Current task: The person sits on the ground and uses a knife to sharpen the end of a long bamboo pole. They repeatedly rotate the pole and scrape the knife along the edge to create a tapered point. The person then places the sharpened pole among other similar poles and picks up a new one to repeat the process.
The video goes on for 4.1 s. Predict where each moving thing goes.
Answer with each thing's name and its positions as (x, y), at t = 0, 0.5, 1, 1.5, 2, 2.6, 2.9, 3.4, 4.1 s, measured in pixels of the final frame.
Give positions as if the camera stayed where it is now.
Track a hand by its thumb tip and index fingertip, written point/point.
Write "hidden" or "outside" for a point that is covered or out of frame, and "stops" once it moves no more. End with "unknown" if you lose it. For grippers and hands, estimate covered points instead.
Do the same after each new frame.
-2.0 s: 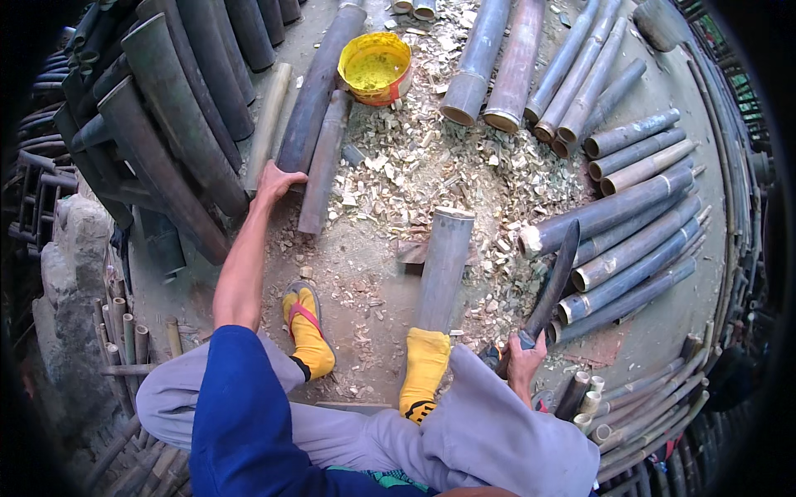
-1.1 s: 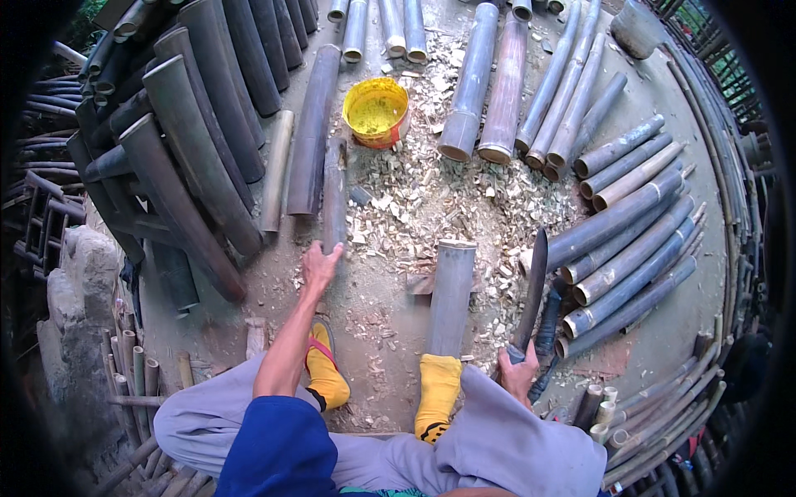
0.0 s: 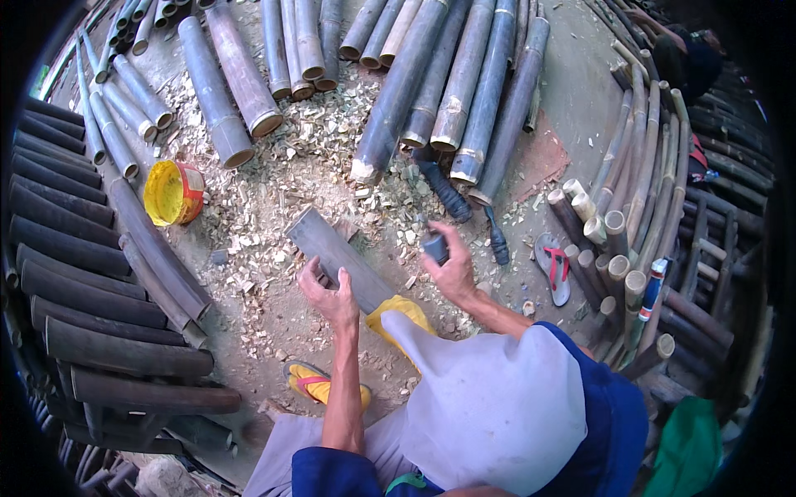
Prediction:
machete with a dark blade: (429, 236) (530, 158) (524, 153) (532, 155) (529, 169) (532, 167) stops
right hand: (425, 255)/(433, 223) (512, 202)/(526, 186) (505, 198)/(520, 183) (509, 200)/(522, 185) (517, 201)/(526, 185) stops

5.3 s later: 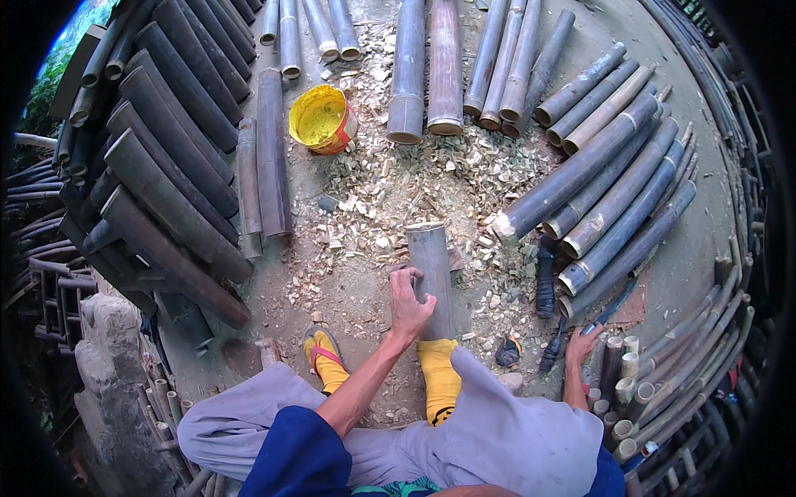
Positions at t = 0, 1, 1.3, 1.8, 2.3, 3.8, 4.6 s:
gray bamboo pole with a pale trimmed end: (581, 168) (581, 168) (581, 168) (581, 168) (581, 168) (581, 168) (579, 189)
left hand: (427, 294)/(417, 274) (425, 294)/(416, 274) (425, 294)/(417, 273) (417, 294)/(408, 272) (418, 293)/(411, 271) (473, 258)/(462, 227) (514, 224)/(509, 217)
right hand: (581, 328)/(598, 321) (581, 327)/(598, 320) (579, 329)/(596, 323) (578, 327)/(595, 322) (577, 333)/(600, 326) (534, 309)/(540, 299) (524, 316)/(527, 309)

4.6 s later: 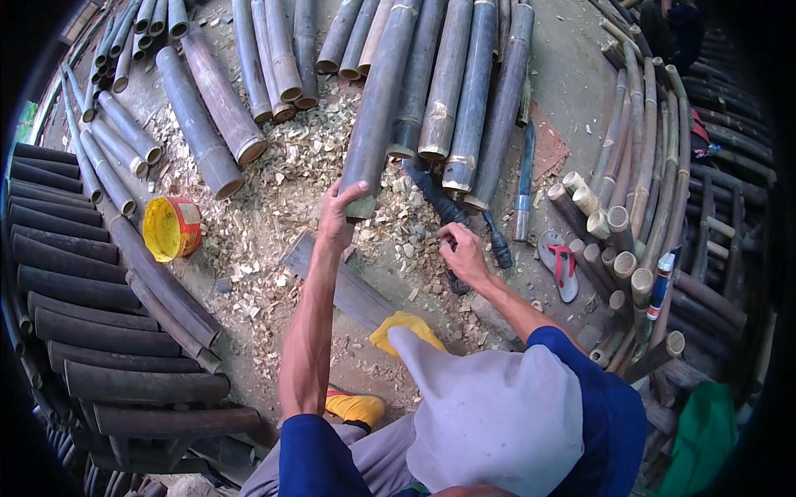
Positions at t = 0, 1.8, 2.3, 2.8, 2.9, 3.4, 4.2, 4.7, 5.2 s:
gray bamboo pole with a pale trimmed end: (379, 106) (392, 103) (367, 78) stops
blue-gray bamboo pole with pale rings: (473, 93) (485, 100) (332, 153) (239, 329) (243, 329) (255, 295) (202, 224) (184, 341) (249, 418)
left hand: (359, 182)/(358, 176) (361, 185)/(360, 182) (332, 155)/(339, 141) (226, 328)/(232, 301) (223, 344)/(227, 318) (238, 337)/(252, 307) (293, 292)/(221, 255) (156, 366)/(134, 300) (289, 478)/(183, 427)
right hand: (445, 241)/(443, 234) (474, 149)/(454, 157) (448, 300)/(449, 242) (438, 209)/(439, 177) (407, 213)/(400, 178) (387, 161)/(385, 115) (220, 260)/(154, 125) (347, 335)/(320, 293) (332, 284)/(318, 247)

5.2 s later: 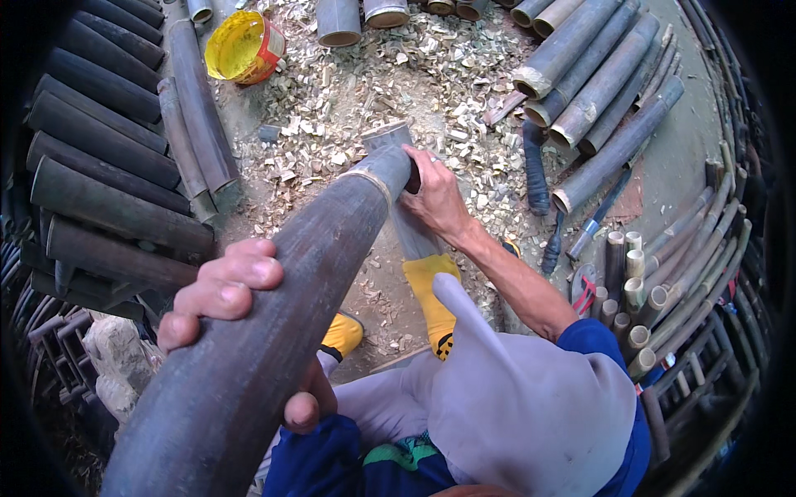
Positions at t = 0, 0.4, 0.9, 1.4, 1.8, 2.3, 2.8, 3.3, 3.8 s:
machete with a dark blade: (603, 209) (603, 209) (603, 209) (608, 203) (602, 165) (485, 130) (493, 170) (515, 182) (491, 161)
blue-gray bamboo pole with pale rings: (267, 317) (288, 295) (292, 270) (271, 292) (280, 273) (276, 272) (286, 271) (262, 109) (286, 78)
left hand: (321, 435)/(175, 321) (337, 439)/(171, 299) (330, 433)/(186, 292) (320, 405)/(184, 280) (342, 406)/(199, 274) (341, 417)/(193, 292) (322, 415)/(194, 256) (353, 201)/(326, 172) (311, 122)/(286, 110)
right hand: (397, 190)/(408, 146) (398, 192)/(406, 146) (556, 184)/(567, 168) (584, 222)/(600, 219) (584, 218)/(593, 203) (548, 133)/(539, 119) (550, 176)/(544, 159) (521, 244)/(529, 226) (496, 229)/(514, 206)

